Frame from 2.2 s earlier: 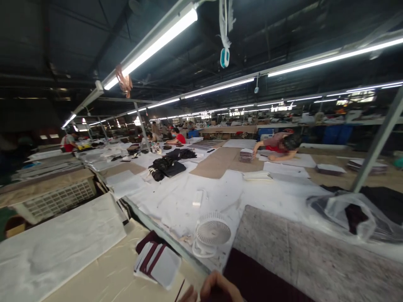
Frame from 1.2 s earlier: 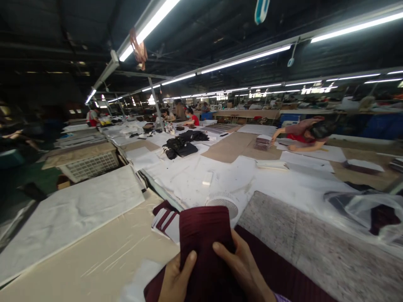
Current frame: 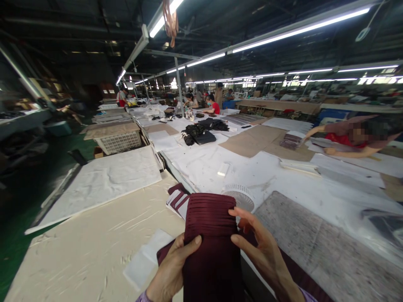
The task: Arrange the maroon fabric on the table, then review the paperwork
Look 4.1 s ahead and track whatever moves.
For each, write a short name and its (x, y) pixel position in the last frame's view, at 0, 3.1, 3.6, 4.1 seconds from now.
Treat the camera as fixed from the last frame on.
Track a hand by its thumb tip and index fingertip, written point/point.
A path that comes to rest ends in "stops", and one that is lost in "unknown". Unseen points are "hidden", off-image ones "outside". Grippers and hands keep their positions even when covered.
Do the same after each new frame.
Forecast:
stack of maroon fabric pieces: (212, 247) hidden (241, 251) (277, 267)

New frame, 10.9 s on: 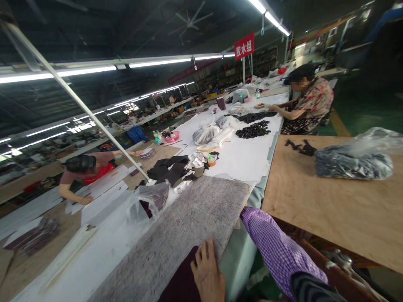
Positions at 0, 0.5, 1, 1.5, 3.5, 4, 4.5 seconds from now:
left hand: (205, 270)/(210, 240) (206, 268)/(210, 241) (217, 270)/(218, 245) (213, 267)/(214, 260) unknown

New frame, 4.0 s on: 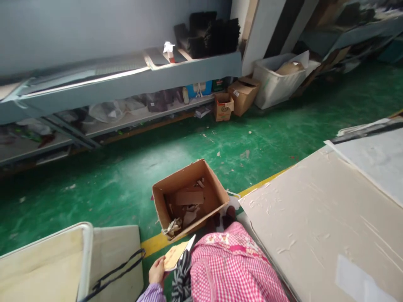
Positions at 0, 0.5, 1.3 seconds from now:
yellow-covered notebook: (178, 254) (162, 230) (190, 112)
left hand: (163, 259)/(166, 259) (150, 229)/(150, 231) (176, 109)/(183, 112)

